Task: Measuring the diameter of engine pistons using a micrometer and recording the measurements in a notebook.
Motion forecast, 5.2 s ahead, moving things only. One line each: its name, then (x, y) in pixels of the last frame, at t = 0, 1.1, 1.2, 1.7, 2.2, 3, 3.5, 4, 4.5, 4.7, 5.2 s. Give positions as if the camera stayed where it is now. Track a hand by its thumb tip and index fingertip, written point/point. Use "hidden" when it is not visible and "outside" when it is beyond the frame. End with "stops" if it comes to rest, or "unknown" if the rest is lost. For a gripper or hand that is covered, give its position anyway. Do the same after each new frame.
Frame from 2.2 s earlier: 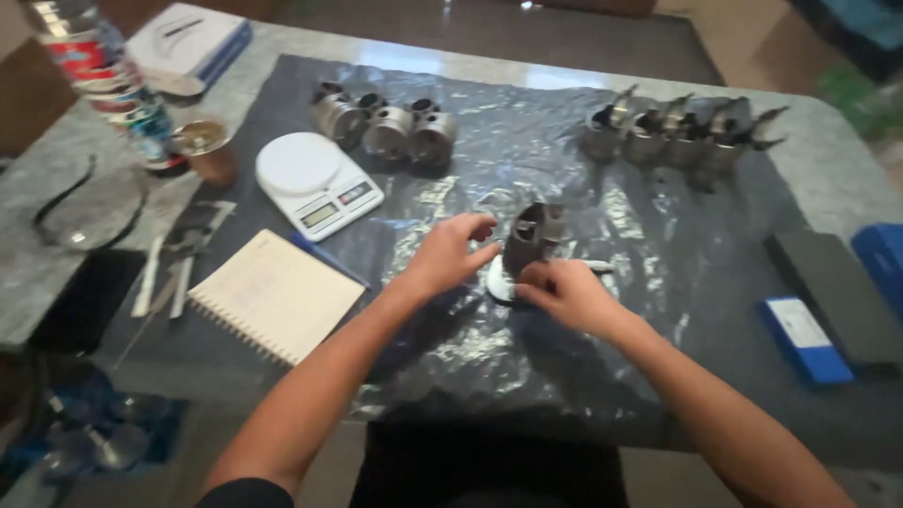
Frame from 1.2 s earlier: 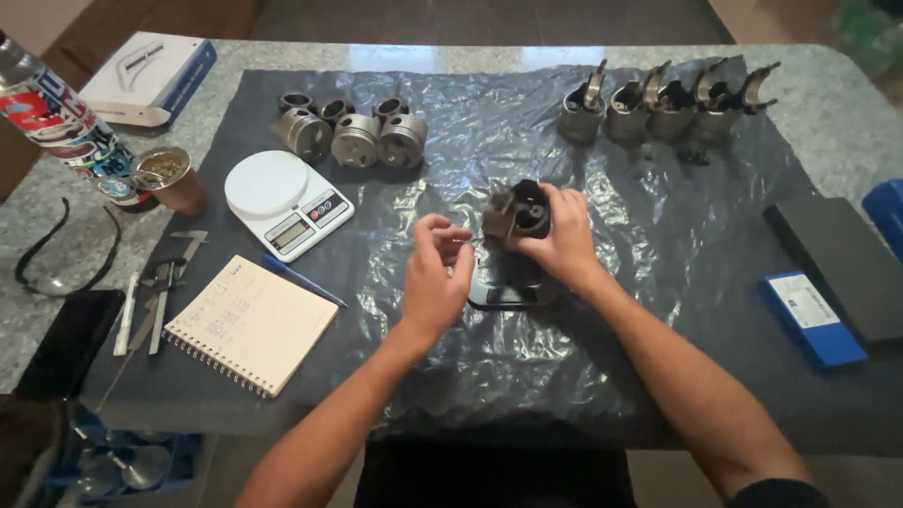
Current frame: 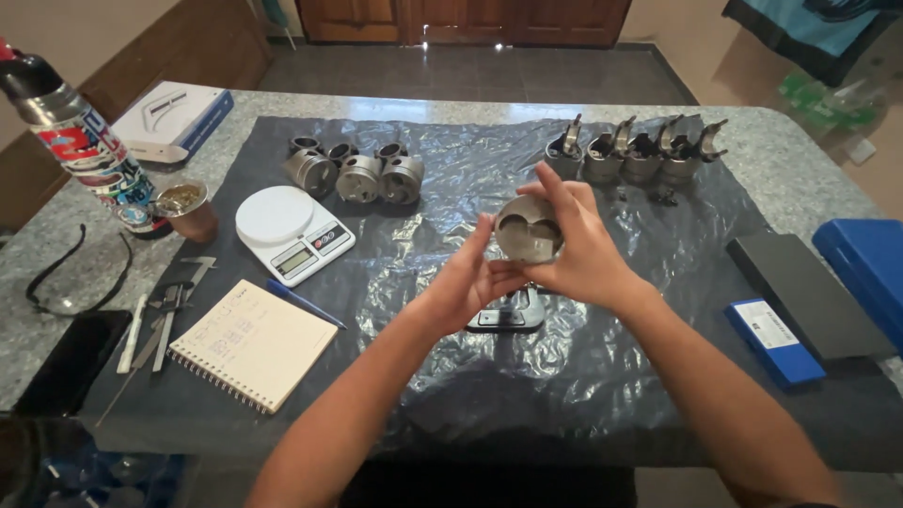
metal piston marked 4: (528, 230) (493, 222) (491, 220) (483, 216) (490, 220) (498, 210) (502, 209) (511, 218) (495, 217) (490, 215) (499, 216)
grey outside micrometer: (508, 313) (509, 316) (507, 315) (506, 322) (500, 310) (513, 278) (513, 261) (515, 270) (507, 263) (518, 254) (510, 264)
left hand: (485, 210)/(513, 210) (485, 236)/(471, 209) (485, 235)/(470, 209) (478, 230)/(468, 203) (480, 233)/(470, 206) (451, 216)/(471, 195) (430, 227)/(475, 199) (489, 228)/(484, 199) (492, 233)/(469, 196) (484, 232)/(461, 194) (511, 257)/(466, 194)
right hand: (518, 267)/(542, 161) (554, 306)/(544, 278) (547, 297)/(544, 287) (553, 316)/(550, 300) (551, 288)/(539, 277) (565, 237)/(583, 228) (570, 222)/(579, 214) (564, 220)/(569, 214) (566, 218)/(573, 209) (577, 213)/(588, 207) (564, 215)/(574, 211)

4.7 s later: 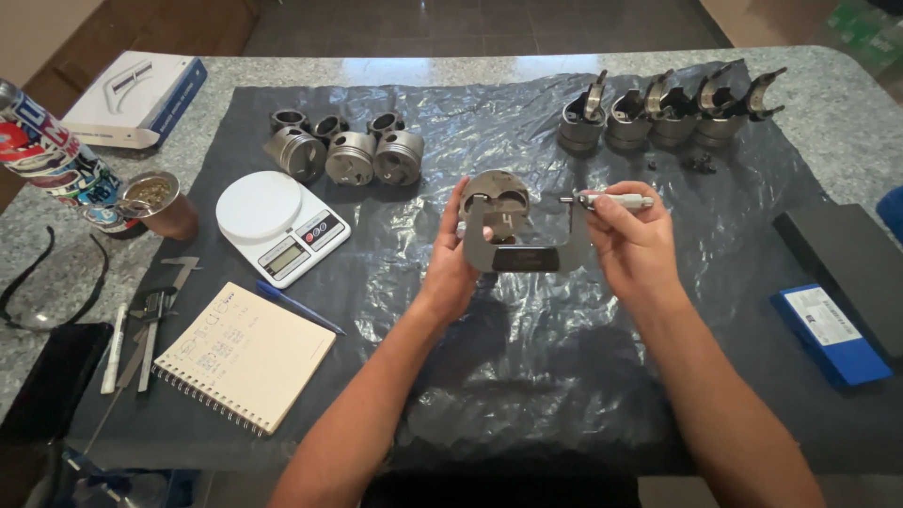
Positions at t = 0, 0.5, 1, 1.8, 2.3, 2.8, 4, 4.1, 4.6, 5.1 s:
metal piston marked 4: (495, 206) (506, 207) (512, 213) (510, 211) (514, 214) (508, 217) (507, 215) (508, 216) (510, 221) (506, 210)
grey outside micrometer: (529, 251) (520, 263) (522, 258) (518, 263) stops
left hand: (489, 227)/(462, 181) (521, 254)/(467, 181) (547, 297)/(480, 186) (543, 295)/(471, 185) (550, 293)/(483, 176) (547, 290)/(475, 178) stops
right hand: (600, 200)/(612, 192) (584, 203)/(595, 197) (591, 198)/(601, 194) (627, 202)/(621, 199) (632, 206)/(636, 207) (643, 205)/(635, 206) (631, 194)/(625, 224) (632, 194)/(624, 226) (634, 205)/(621, 202) (632, 210)/(624, 195)

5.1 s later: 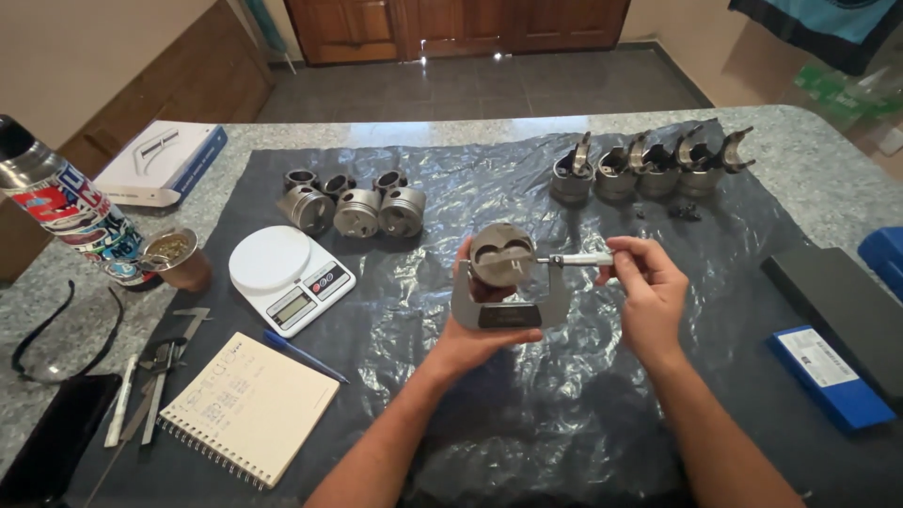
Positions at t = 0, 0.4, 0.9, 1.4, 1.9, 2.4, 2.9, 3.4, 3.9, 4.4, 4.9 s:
right hand: (619, 254)/(610, 240) (616, 249)/(611, 238) (621, 250)/(616, 241) (627, 239)/(625, 242) (623, 260)/(619, 246) (626, 246)/(617, 251) (628, 237)/(612, 242) (625, 247)/(616, 248) (624, 241)/(611, 259) (618, 249)/(611, 254) (619, 249)/(612, 250)

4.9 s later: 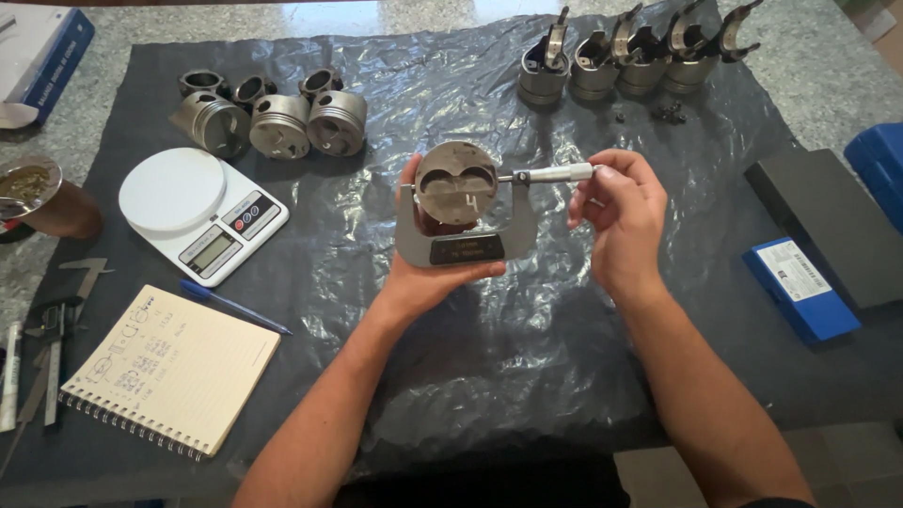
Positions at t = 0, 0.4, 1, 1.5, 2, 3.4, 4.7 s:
right hand: (602, 168)/(593, 168) (602, 163)/(592, 176) (571, 208)/(571, 193) (575, 196)/(583, 165) (606, 170)/(598, 165) (625, 157)/(598, 167) (608, 176)/(596, 184)

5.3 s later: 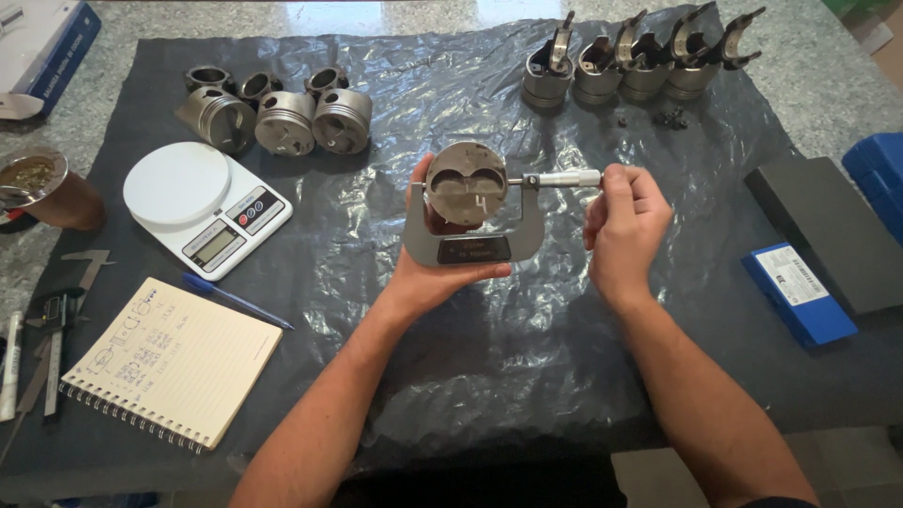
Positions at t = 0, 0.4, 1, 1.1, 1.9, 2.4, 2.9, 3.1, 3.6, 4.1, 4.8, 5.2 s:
right hand: (614, 168)/(598, 189) (609, 179)/(601, 177) (614, 169)/(597, 195) (616, 170)/(595, 190) (613, 169)/(594, 195) (609, 177)/(597, 176) (613, 170)/(594, 197) (621, 168)/(601, 209) (616, 170)/(604, 217) (561, 213)/(553, 199) stops

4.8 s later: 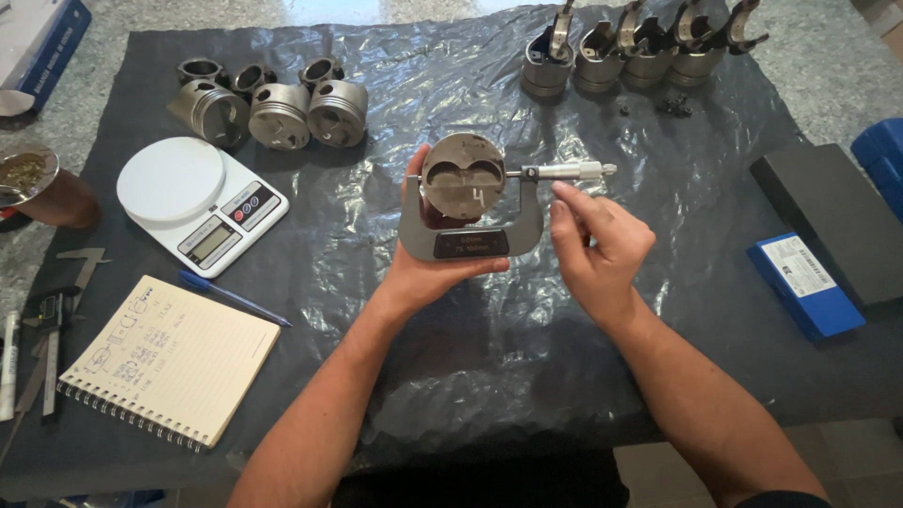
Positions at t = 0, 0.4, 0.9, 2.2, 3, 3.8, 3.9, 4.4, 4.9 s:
right hand: (558, 205)/(556, 186) (560, 201)/(557, 183) (561, 202)/(554, 184) (563, 203)/(556, 187) (583, 197)/(577, 181) (599, 156)/(583, 191) (594, 153)/(582, 189) (588, 162)/(577, 173) (554, 184)/(555, 180)

